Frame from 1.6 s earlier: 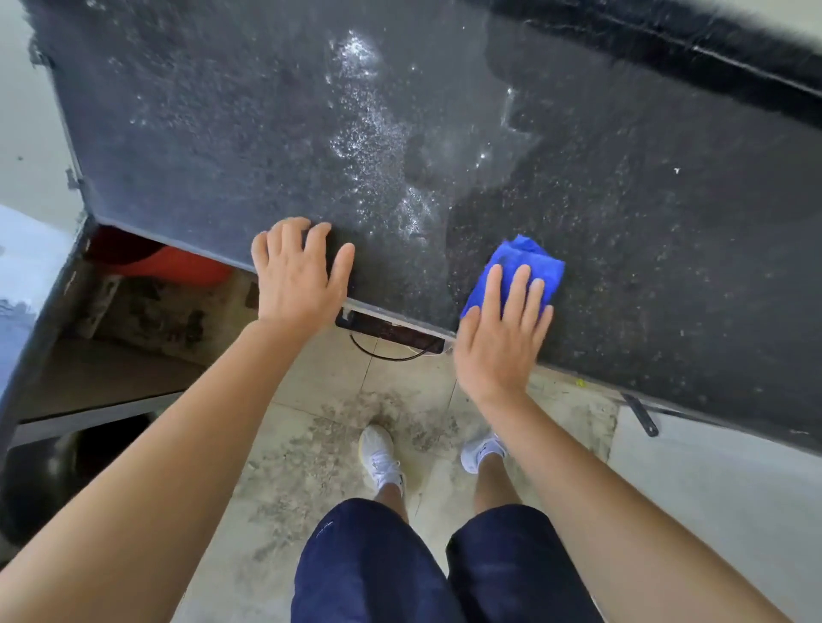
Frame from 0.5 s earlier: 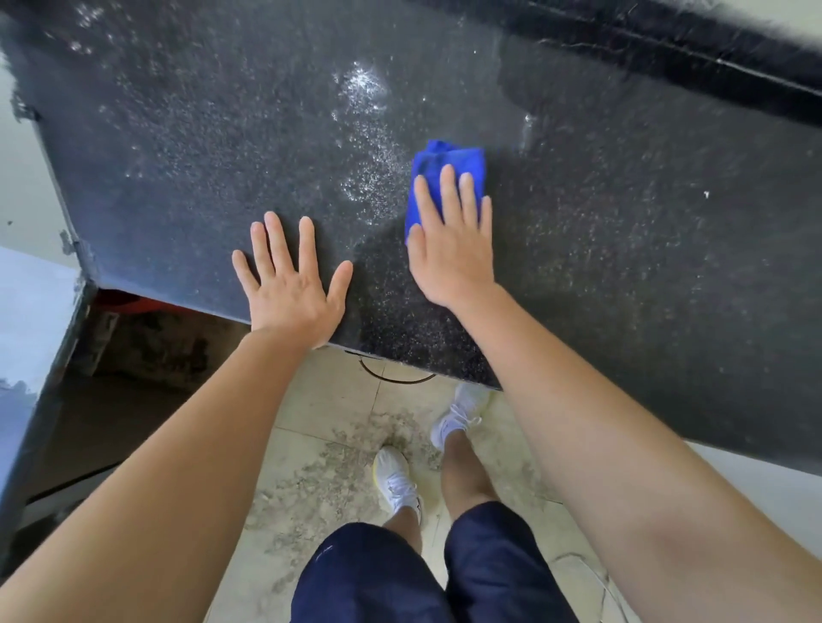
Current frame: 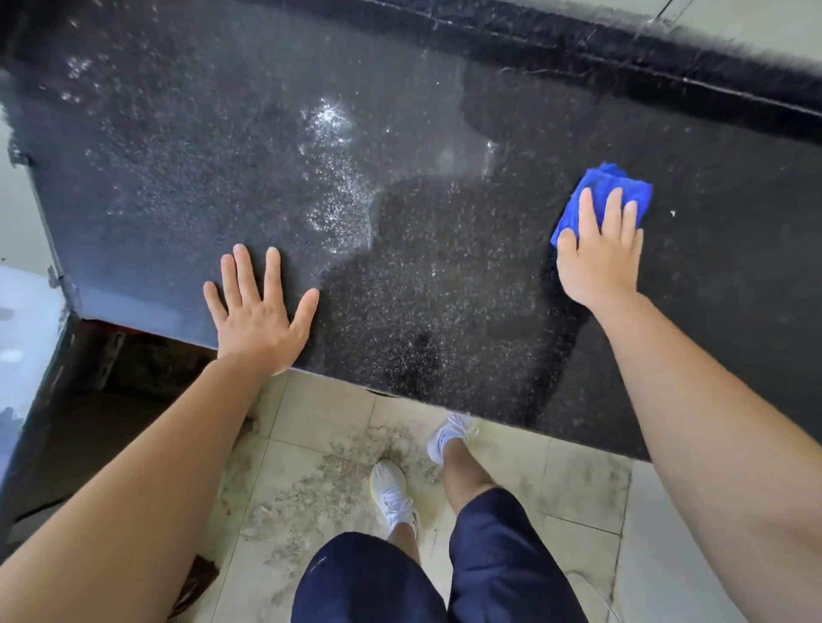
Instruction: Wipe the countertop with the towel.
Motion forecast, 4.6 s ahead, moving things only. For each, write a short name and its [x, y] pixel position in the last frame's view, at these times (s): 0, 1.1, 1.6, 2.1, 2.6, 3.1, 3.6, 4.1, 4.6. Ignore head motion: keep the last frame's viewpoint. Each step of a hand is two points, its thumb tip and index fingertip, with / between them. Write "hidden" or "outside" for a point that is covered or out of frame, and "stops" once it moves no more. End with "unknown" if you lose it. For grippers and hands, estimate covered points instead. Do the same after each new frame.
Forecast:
blue folded towel: [602, 208] [508, 92] [362, 109] [415, 36] [310, 61] [327, 38] [478, 68] [415, 180] [366, 212]
left hand: [310, 290]/[270, 250] [288, 182]/[257, 135] [294, 171]/[264, 130] [292, 166]/[258, 128] [293, 166]/[259, 127] [293, 165]/[258, 126] [293, 166]/[259, 127] [294, 168]/[259, 128] [287, 172]/[258, 130]
right hand: [572, 236]/[591, 199] [481, 124]/[495, 85] [346, 148]/[349, 113] [392, 61]/[398, 29] [315, 104]/[300, 75] [312, 78]/[307, 47] [456, 97]/[461, 67] [415, 219]/[401, 185] [358, 260]/[350, 217]

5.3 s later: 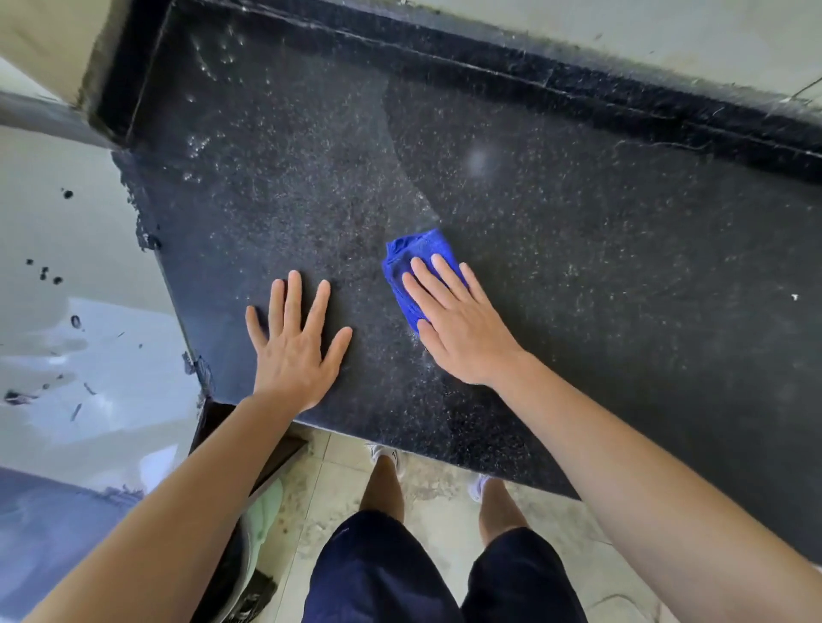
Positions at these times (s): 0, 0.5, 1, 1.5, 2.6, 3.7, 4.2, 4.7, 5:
blue folded towel: [425, 276] [398, 192] [466, 138] [504, 173] [456, 350] [587, 402] [368, 401] [397, 365] [372, 372]
left hand: [344, 328]/[320, 285] [341, 325]/[317, 280] [341, 325]/[318, 281] [340, 325]/[318, 281] [344, 332]/[319, 287] [296, 432]/[288, 382] [244, 431]/[242, 383] [253, 434]/[245, 383] [235, 426]/[228, 381]
right hand: [425, 324]/[413, 281] [383, 231]/[387, 189] [428, 163]/[453, 130] [478, 200]/[498, 165] [472, 392]/[452, 351] [543, 431]/[564, 395] [385, 450]/[365, 403] [367, 405]/[384, 360] [378, 411]/[370, 366]

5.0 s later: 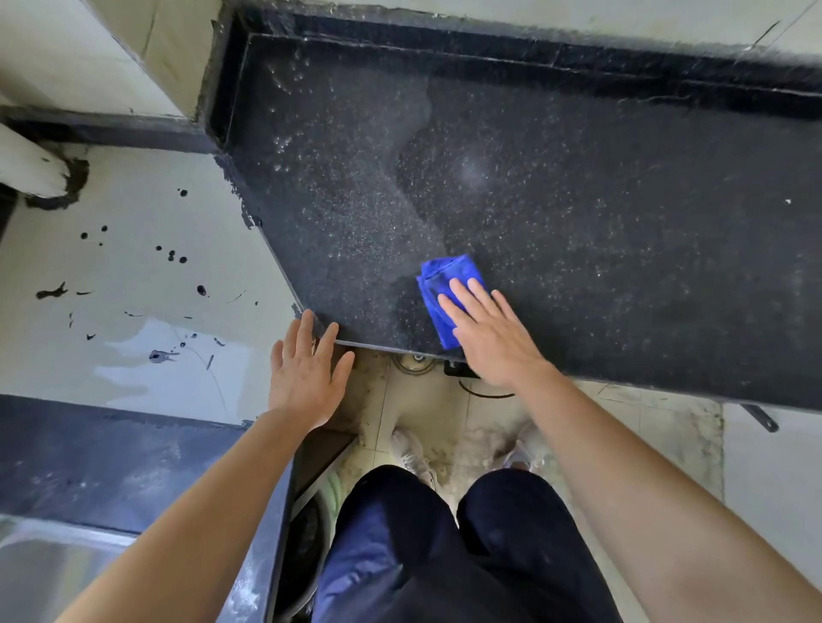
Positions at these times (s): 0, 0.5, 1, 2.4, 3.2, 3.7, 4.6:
blue folded towel: [452, 298] [383, 305] [509, 245] [359, 237] [290, 244] [342, 193] [404, 188]
left hand: [348, 352]/[332, 323] [320, 347]/[314, 323] [309, 347]/[295, 317] [313, 334]/[298, 314] [302, 325]/[286, 304] [298, 330]/[288, 307] [334, 282]/[300, 259]
right hand: [462, 330]/[449, 294] [378, 342]/[372, 302] [501, 270]/[504, 241] [391, 272]/[369, 250] [315, 279]/[288, 258] [347, 230]/[336, 204] [409, 219]/[402, 189]

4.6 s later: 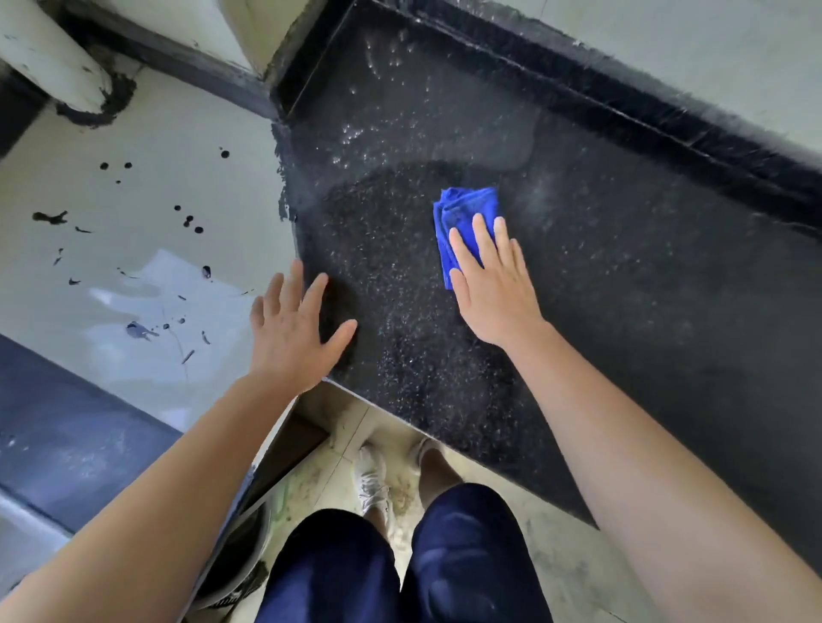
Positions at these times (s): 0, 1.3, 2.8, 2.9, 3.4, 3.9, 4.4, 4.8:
blue folded towel: [466, 235] [523, 101] [397, 98] [354, 97] [391, 126] [436, 103] [358, 46] [360, 22]
left hand: [351, 318]/[322, 276] [421, 262]/[395, 217] [287, 209]/[260, 186] [287, 209]/[261, 186] [297, 203]/[265, 188] [341, 179]/[306, 148] [344, 183]/[304, 150] [344, 186]/[305, 151]
right hand: [460, 273]/[464, 234] [504, 128]/[510, 96] [390, 124]/[390, 95] [341, 129]/[341, 97] [401, 154]/[391, 128] [432, 138]/[437, 104] [352, 85]/[354, 53] [325, 49]/[354, 14]

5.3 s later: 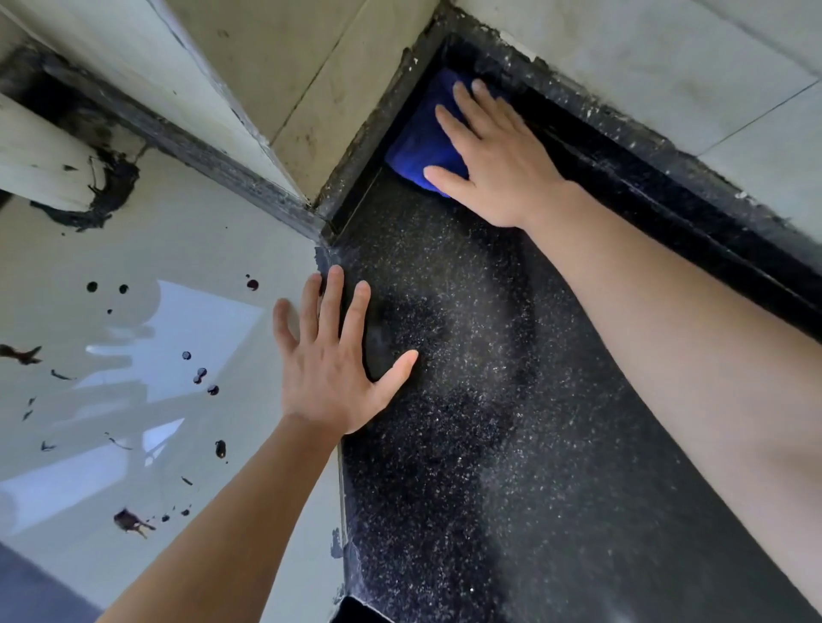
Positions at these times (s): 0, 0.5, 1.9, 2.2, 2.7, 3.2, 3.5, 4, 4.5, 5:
blue folded towel: [434, 134] [546, 195] [467, 241] [684, 275] [482, 596] [355, 486] [347, 552] [229, 414] [289, 547] [185, 440]
left hand: [408, 347]/[358, 285] [409, 346]/[359, 285] [405, 346]/[357, 285] [407, 347]/[358, 285] [398, 415]/[359, 343] outside/[214, 581] outside/[152, 592] stops
right hand: [431, 168]/[444, 106] [534, 231]/[572, 179] [461, 289]/[459, 236] [648, 308]/[685, 269] outside/[486, 601] [327, 528]/[349, 459] [333, 612]/[346, 537] [209, 459]/[223, 389] [281, 610]/[281, 539] [174, 498]/[181, 429]

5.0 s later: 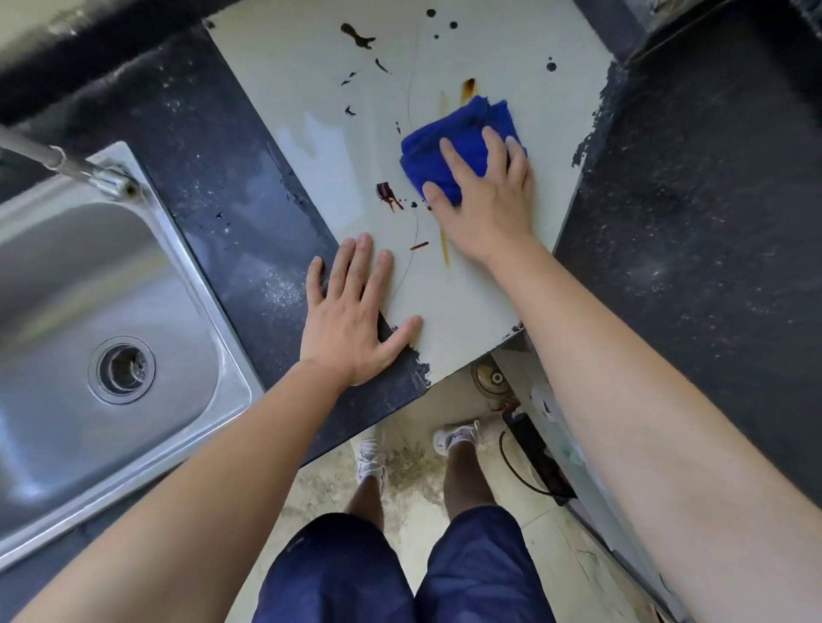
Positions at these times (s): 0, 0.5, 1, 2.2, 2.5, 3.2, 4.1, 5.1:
blue folded towel: [461, 150] [450, 261] [384, 158] [436, 303] [420, 228] [371, 176] [495, 55] outside
left hand: [414, 314]/[381, 251] [359, 283]/[312, 218] [361, 282]/[314, 217] [357, 280]/[315, 218] [358, 279]/[314, 218] [364, 280]/[314, 225] [377, 195]/[285, 115] [374, 196]/[283, 117]
right hand: [431, 191]/[449, 149] [424, 301]/[436, 253] [362, 204]/[373, 158] [403, 340]/[429, 293] [393, 264]/[413, 216] [370, 233]/[360, 193] [480, 93]/[487, 50] [473, 16]/outside

